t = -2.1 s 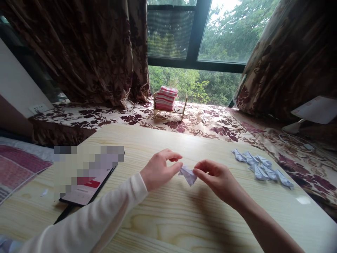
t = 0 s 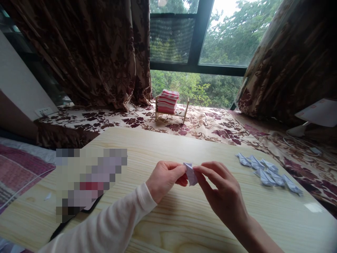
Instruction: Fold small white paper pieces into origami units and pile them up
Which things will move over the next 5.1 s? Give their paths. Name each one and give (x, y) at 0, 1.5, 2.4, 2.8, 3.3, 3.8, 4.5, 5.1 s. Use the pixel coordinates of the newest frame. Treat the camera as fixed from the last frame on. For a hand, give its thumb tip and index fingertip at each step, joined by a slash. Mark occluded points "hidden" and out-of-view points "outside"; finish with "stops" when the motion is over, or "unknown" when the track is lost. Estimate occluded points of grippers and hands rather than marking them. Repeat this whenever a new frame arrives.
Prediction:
small white folded paper piece: (191, 174) (191, 176) (191, 177) (190, 175) (193, 170) (196, 181) (195, 180) (191, 173)
left hand: (191, 167)/(193, 177) (188, 167)/(190, 180) (192, 166)/(192, 174) (192, 165)/(192, 174) (194, 166)/(195, 170) (200, 176)/(200, 184) (202, 178)/(201, 188) (196, 170)/(196, 175)
right hand: (200, 175)/(193, 170) (197, 171)/(194, 181) (195, 171)/(192, 179) (196, 170)/(194, 178) (199, 166)/(197, 175) (197, 171)/(194, 174) (197, 168)/(196, 176) (198, 167)/(193, 168)

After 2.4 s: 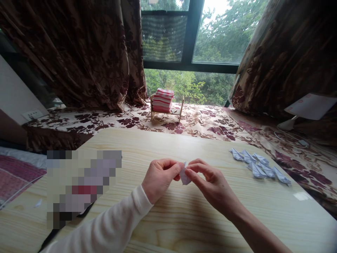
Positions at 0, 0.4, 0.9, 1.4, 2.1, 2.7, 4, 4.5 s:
small white folded paper piece: (185, 175) (184, 173) (187, 168) (190, 178) (189, 177) (184, 170) (182, 159) (182, 158)
left hand: (186, 164)/(186, 172) (185, 163)/(185, 171) (187, 164)/(189, 168) (193, 174)/(194, 181) (195, 175)/(195, 185) (189, 167)/(190, 172) (185, 164)/(185, 170) (186, 165)/(185, 171)
right hand: (188, 169)/(186, 176) (189, 167)/(188, 176) (192, 164)/(191, 172) (191, 168)/(188, 172) (190, 166)/(189, 174) (191, 164)/(187, 166) (190, 168)/(190, 165) (193, 174)/(187, 169)

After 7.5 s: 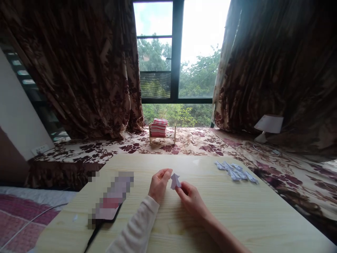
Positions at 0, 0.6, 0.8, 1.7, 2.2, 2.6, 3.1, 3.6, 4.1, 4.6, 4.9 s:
left hand: (172, 170)/(173, 171) (170, 174)/(169, 176) (173, 174)/(172, 176) (178, 178)/(174, 183) (170, 173)/(167, 175) (172, 174)/(169, 175) (173, 175)/(171, 176) (173, 176)/(171, 177) (176, 178)/(175, 181) (180, 182)/(179, 184) (182, 183)/(181, 185)
right hand: (177, 186)/(179, 193) (176, 185)/(174, 185) (178, 182)/(175, 182) (180, 183)/(179, 189) (179, 184)/(177, 188) (177, 186)/(177, 188) (180, 183)/(179, 188) (180, 183)/(179, 190) (181, 184)/(181, 189) stops

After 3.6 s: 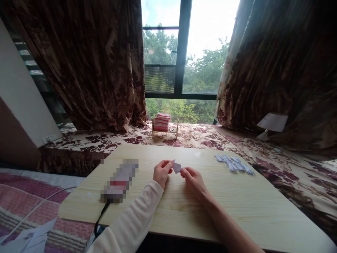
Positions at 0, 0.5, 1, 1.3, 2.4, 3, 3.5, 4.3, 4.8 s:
left hand: (175, 162)/(173, 164) (178, 165)/(177, 168) (182, 167)/(180, 170) (183, 169)/(182, 171) (181, 168)/(180, 169) (176, 161)/(179, 168) (178, 164)/(180, 168) (184, 168)/(182, 171) (184, 168)/(183, 172)

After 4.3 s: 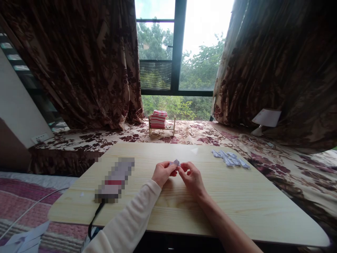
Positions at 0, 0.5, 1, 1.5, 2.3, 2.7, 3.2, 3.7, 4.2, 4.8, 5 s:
left hand: (180, 164)/(178, 168) (180, 164)/(179, 168) (179, 165)/(179, 170) (179, 165)/(179, 171) (179, 166)/(179, 171) (179, 167)/(179, 173) (179, 168)/(179, 175) (179, 169)/(179, 175) (182, 168)/(180, 175) (181, 165)/(180, 170) (181, 166)/(180, 171)

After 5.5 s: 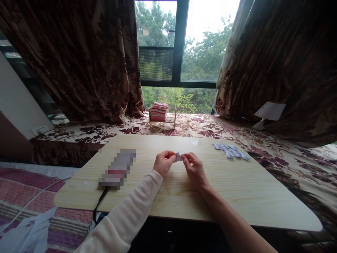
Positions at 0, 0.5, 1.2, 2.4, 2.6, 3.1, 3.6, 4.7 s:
left hand: (177, 156)/(177, 156) (178, 157)/(176, 155) (178, 156)/(177, 157) (181, 158)/(177, 152) (181, 158)/(180, 159) (182, 159)/(183, 162) stops

